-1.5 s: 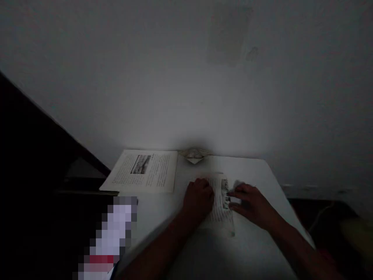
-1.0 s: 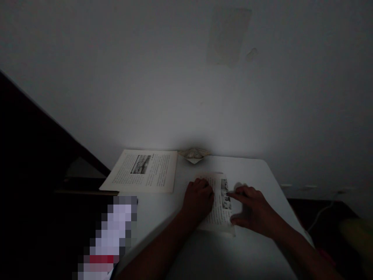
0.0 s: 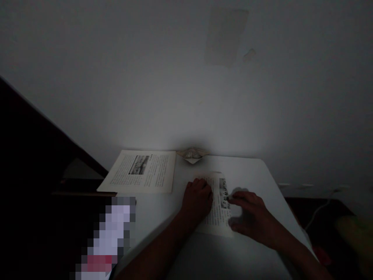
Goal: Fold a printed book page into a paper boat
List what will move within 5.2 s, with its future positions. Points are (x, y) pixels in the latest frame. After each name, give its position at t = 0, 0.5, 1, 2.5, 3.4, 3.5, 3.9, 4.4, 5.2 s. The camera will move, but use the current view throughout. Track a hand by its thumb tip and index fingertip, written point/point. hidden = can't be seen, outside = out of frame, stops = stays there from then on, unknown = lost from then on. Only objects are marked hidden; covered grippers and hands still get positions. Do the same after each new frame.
printed book page being folded: (214, 204) (216, 204) (215, 204) (217, 197) (215, 190) (216, 185) (222, 173) stops
left hand: (212, 194)/(211, 195) (213, 195)/(212, 192) (212, 195)/(211, 192) (202, 182)/(197, 177) (198, 176)/(198, 179) (198, 176)/(197, 177) (201, 185)/(204, 178) (203, 181)/(204, 191) (204, 183)/(206, 190)
right hand: (235, 227)/(229, 203) (230, 210)/(227, 194) (229, 209)/(225, 187) (235, 182)/(239, 170) (234, 195)/(231, 188) (234, 195)/(232, 188) (237, 189)/(236, 187) (242, 185)/(238, 190) (241, 184)/(238, 187)

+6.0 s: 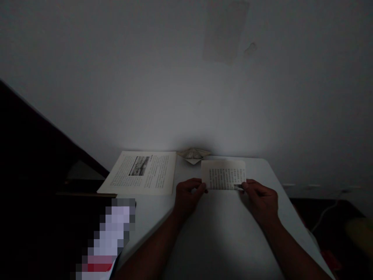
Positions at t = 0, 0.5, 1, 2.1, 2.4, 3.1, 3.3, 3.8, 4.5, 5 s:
printed book page being folded: (224, 175) (214, 199) (208, 226) (217, 209) (217, 209) (215, 209) (213, 211) (212, 212) stops
left hand: (205, 184)/(208, 191) (194, 174)/(199, 177) (215, 197)/(211, 198) (208, 185)/(205, 189) (209, 185)/(206, 189) (204, 187)/(202, 190) (204, 189)/(200, 191) stops
right hand: (244, 185)/(242, 192) (238, 197)/(237, 205) (227, 212)/(233, 220) (231, 192)/(227, 196) (231, 192)/(229, 197) (225, 192)/(224, 188) (226, 193)/(222, 189) (223, 195)/(222, 192) stops

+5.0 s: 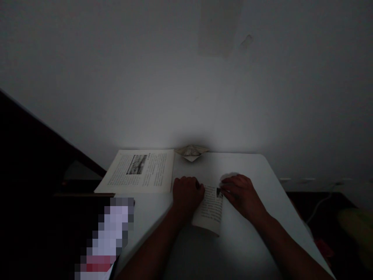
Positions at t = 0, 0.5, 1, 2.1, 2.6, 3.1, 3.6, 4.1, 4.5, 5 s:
printed book page being folded: (209, 209) (208, 210) (208, 209) (209, 197) (210, 201) (211, 201) (211, 201) (211, 201) (212, 202) (212, 210)
left hand: (202, 185)/(198, 189) (202, 185)/(198, 188) (202, 185)/(198, 188) (201, 175)/(198, 179) (201, 173)/(197, 177) (201, 174)/(198, 178) (202, 175)/(199, 179) (202, 175)/(199, 178) (202, 175)/(199, 179) (207, 179)/(205, 183)
right hand: (223, 192)/(220, 189) (222, 195)/(220, 193) (223, 207)/(220, 194) (223, 192)/(223, 182) (230, 189)/(228, 198) (229, 190)/(228, 198) (228, 189)/(227, 196) (228, 190)/(227, 195) (228, 190)/(225, 187) (231, 194)/(228, 187)

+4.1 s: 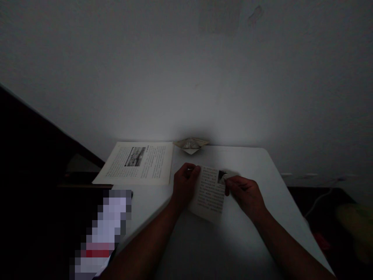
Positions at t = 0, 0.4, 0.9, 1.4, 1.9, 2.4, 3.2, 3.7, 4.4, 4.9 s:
printed book page being folded: (209, 194) (210, 195) (210, 202) (213, 194) (212, 201) (216, 199) (218, 195) (214, 190) (216, 200) (214, 199)
left hand: (200, 168)/(197, 171) (200, 168)/(198, 172) (206, 172)/(203, 176) (214, 186)/(213, 177) (210, 180)/(209, 184) (212, 186)/(209, 189) (211, 186)/(209, 187) (207, 180)/(204, 185) (208, 184)/(205, 172) (197, 181)/(199, 174)
right hand: (227, 183)/(225, 188) (227, 183)/(224, 179) (229, 187)/(226, 180) (233, 184)/(229, 179) (230, 183)/(227, 175) (228, 181)/(227, 173) (232, 178)/(232, 171) (230, 181)/(232, 180) (234, 180)/(239, 183) (226, 179)/(229, 179)

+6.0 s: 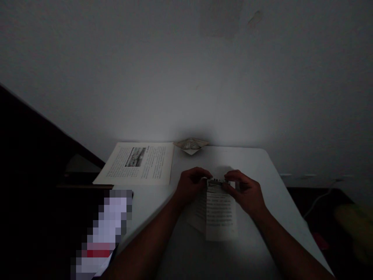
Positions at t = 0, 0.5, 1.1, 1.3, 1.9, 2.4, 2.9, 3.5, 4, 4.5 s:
printed book page being folded: (216, 209) (207, 210) (209, 207) (212, 205) (221, 200) (221, 199) (220, 198) (222, 201) (222, 201) (220, 204)
left hand: (211, 181)/(210, 179) (210, 184)/(205, 180) (208, 183)/(207, 178) (208, 181)/(207, 177) (209, 178)/(205, 173) (209, 176)/(208, 178) (210, 177)/(209, 178) (213, 180)/(211, 180) (212, 180)/(211, 179) (214, 183)/(215, 184)
right hand: (224, 185)/(225, 178) (219, 190)/(217, 185) (220, 187)/(222, 183) (223, 184)/(224, 181) (227, 179)/(227, 175) (229, 178)/(230, 172) (227, 179)/(227, 170) (225, 179)/(226, 177) (227, 178)/(227, 177) (225, 181)/(223, 177)

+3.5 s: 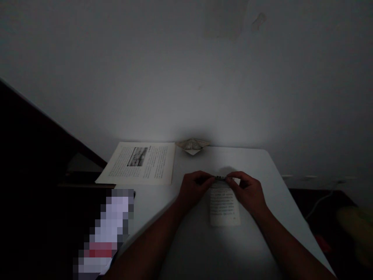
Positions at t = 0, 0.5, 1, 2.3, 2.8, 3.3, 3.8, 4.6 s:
printed book page being folded: (224, 201) (224, 202) (222, 204) (217, 195) (218, 208) (225, 193) (229, 185) (217, 201)
left hand: (215, 180)/(213, 180) (213, 180)/(212, 179) (215, 183)/(216, 184) (208, 178)/(211, 178) (217, 185)/(219, 186) (217, 185)/(218, 185) (215, 183)/(213, 178) (207, 180)/(207, 170)
right hand: (227, 179)/(227, 177) (228, 178)/(228, 177) (227, 181)/(225, 178) (239, 174)/(238, 175) (222, 185)/(219, 182) (238, 178)/(237, 177) (247, 172)/(246, 169) (224, 181)/(222, 177)

